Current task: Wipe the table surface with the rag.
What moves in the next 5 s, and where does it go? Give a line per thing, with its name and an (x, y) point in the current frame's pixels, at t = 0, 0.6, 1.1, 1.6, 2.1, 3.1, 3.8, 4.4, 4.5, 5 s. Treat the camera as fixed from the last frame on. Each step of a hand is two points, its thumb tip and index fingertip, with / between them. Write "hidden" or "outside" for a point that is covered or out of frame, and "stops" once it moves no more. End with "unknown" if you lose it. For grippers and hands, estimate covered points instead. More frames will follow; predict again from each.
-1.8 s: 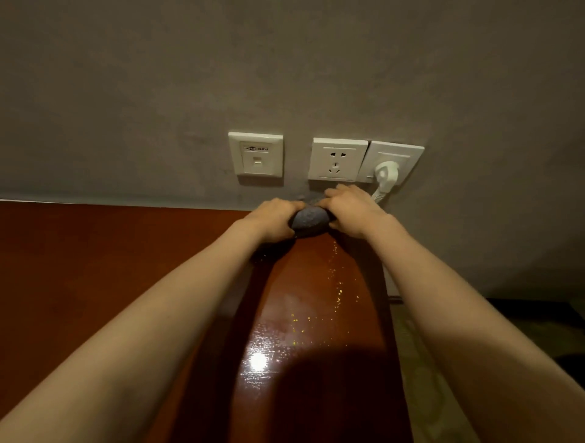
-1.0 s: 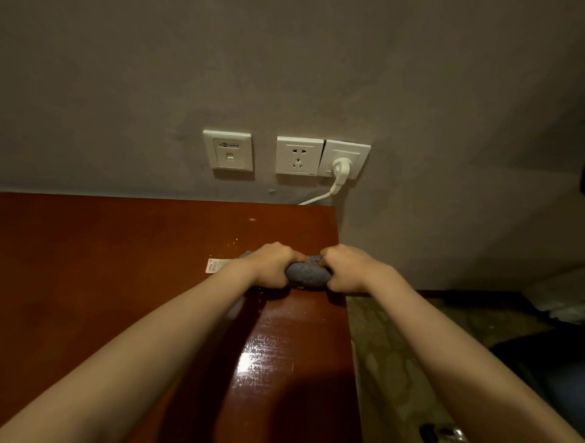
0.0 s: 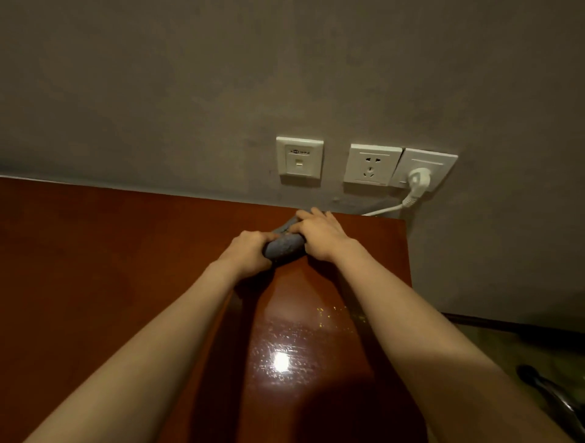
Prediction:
gray rag: (284, 245) (346, 303) (288, 299) (344, 316) (382, 329) (448, 338) (357, 347) (453, 383) (464, 379) (379, 263)
left hand: (268, 258)/(285, 232) (337, 326)/(340, 293) (287, 320)/(286, 293) (358, 342)/(335, 307) (401, 355)/(379, 322) (471, 369)/(449, 343) (369, 373)/(362, 346) (474, 414)/(454, 389) (487, 410)/(466, 383) (379, 285)/(379, 251)
right hand: (302, 239)/(285, 234) (361, 285)/(342, 285) (301, 287)/(284, 281) (355, 291)/(323, 296) (394, 305)/(365, 308) (463, 317)/(436, 318) (374, 321)/(356, 323) (470, 365)/(446, 366) (477, 361)/(454, 362) (403, 258)/(372, 242)

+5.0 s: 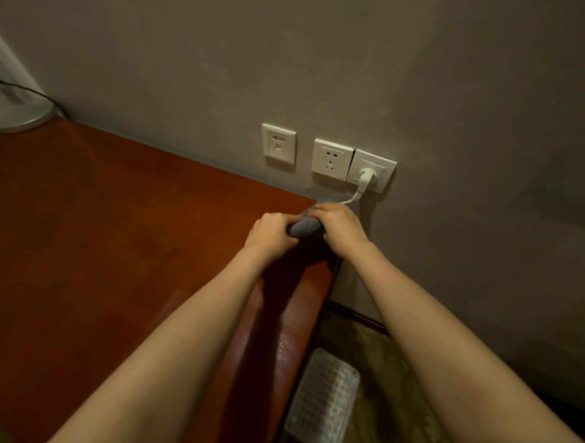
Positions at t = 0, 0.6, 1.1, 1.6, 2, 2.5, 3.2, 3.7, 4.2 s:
gray rag: (304, 227) (311, 250) (358, 316) (291, 282) (246, 331) (307, 355) (333, 296) (328, 276) (354, 297)
left hand: (295, 240)/(306, 218) (306, 261)/(309, 241) (348, 324)/(349, 309) (285, 298)/(293, 276) (238, 358)/(240, 338) (305, 388)/(299, 385) (326, 314)/(331, 289) (318, 285)/(322, 274) (345, 308)/(343, 294)
right hand: (325, 229)/(306, 212) (325, 240)/(312, 238) (370, 313)/(352, 306) (308, 275)/(290, 267) (258, 319)/(239, 312) (321, 342)/(301, 335) (342, 295)/(330, 277) (340, 277)/(323, 266) (364, 294)/(349, 287)

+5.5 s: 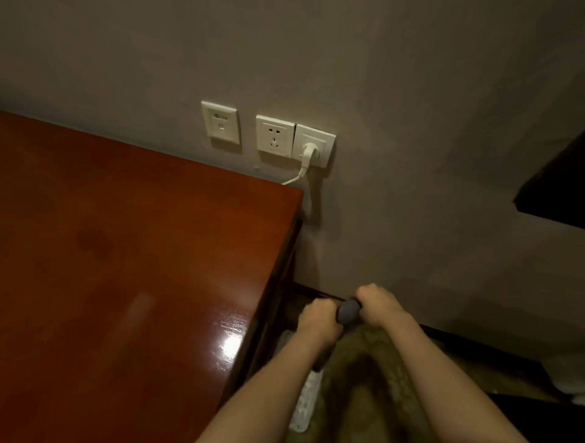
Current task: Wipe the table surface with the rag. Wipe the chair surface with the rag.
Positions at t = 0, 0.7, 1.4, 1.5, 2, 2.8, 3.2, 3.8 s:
gray rag: (347, 312) (343, 338) (326, 359) (320, 363) (311, 382) outside (351, 433) (356, 381)
left hand: (341, 324)/(338, 312) (337, 352)/(337, 325) (331, 337)/(331, 335) (328, 340)/(329, 333) (348, 341)/(349, 344) outside (378, 371)/(375, 352) (326, 344)/(328, 328)
right hand: (361, 305)/(357, 301) (366, 328)/(344, 319) (368, 347)/(340, 317) (369, 355)/(343, 321) (378, 402)/(377, 338) outside (403, 433)/(389, 414) (401, 420)/(383, 389)

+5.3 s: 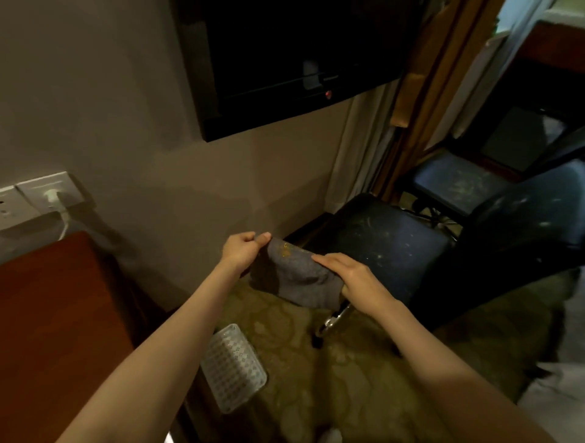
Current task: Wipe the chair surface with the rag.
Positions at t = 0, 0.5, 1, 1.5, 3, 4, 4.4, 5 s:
gray rag: (297, 275) (402, 259) (491, 231) (555, 207) (582, 218) outside (583, 186) (582, 159)
black leather swivel chair: (439, 260) (439, 260) (439, 260) (439, 260) (556, 176) outside outside (581, 189)
left hand: (269, 232)/(266, 243) (388, 211)/(391, 221) (486, 204)/(490, 191) (573, 170)/(575, 158) outside outside outside outside
right hand: (339, 277)/(312, 251) (448, 277)/(416, 252) (521, 235)/(529, 216) outside outside outside outside outside

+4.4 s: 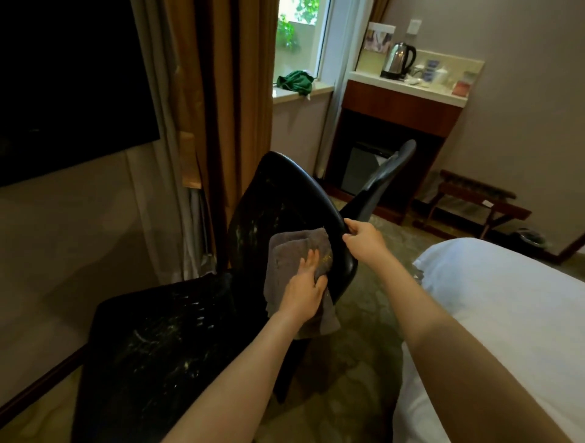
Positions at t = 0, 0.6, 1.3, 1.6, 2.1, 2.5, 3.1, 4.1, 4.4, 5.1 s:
gray rag: (294, 270) (302, 232) (261, 207) (259, 207) (261, 204) (243, 190) (234, 189) (218, 187) (228, 188) (237, 193)
black leather swivel chair: (233, 306) (254, 293) (228, 262) (231, 259) (231, 256) (229, 247) (233, 251) (238, 242) (241, 248) (250, 253)
left hand: (325, 270)/(316, 245) (326, 213)/(315, 197) (276, 187)/(265, 180) (267, 182)/(256, 179) (275, 178)/(262, 171) (253, 167)/(240, 162) (239, 166)/(225, 162) (218, 163)/(210, 158) (233, 169)/(227, 160) (247, 177)/(241, 166)
right hand: (346, 234)/(344, 216) (334, 213)/(330, 198) (322, 192)/(313, 177) (314, 183)/(305, 169) (275, 160)/(272, 150) (273, 160)/(272, 159) (239, 145)/(235, 141) (248, 148)/(241, 137) (252, 149)/(246, 137) (285, 177)/(281, 156)

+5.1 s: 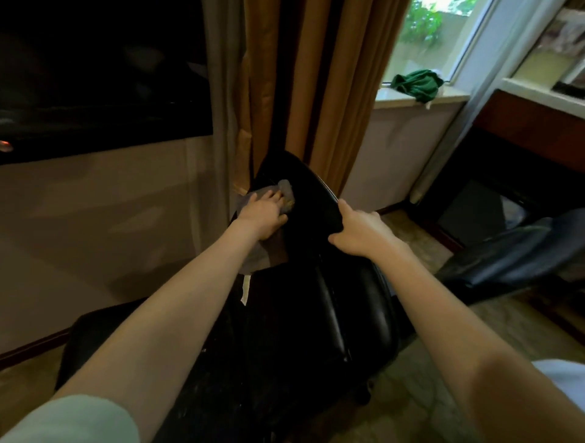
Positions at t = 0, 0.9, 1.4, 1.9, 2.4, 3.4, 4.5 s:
gray rag: (265, 230) (295, 308) (294, 365) (292, 355) (319, 326) (287, 345) (306, 340)
black leather swivel chair: (256, 315) (254, 369) (249, 367) (237, 364) (246, 356) (243, 363) (255, 393)
left hand: (283, 214)/(283, 194) (320, 311)/(330, 283) (318, 379)/(336, 343) (276, 308)/(279, 285) (362, 307)/(342, 269) (308, 315)/(296, 288) (336, 318)/(321, 291)
right hand: (331, 235)/(338, 198) (335, 236)/(346, 199) (335, 239)/(343, 205) (332, 233)/(343, 199) (332, 231)/(345, 200) (332, 230)/(345, 196) (350, 277)/(355, 236)

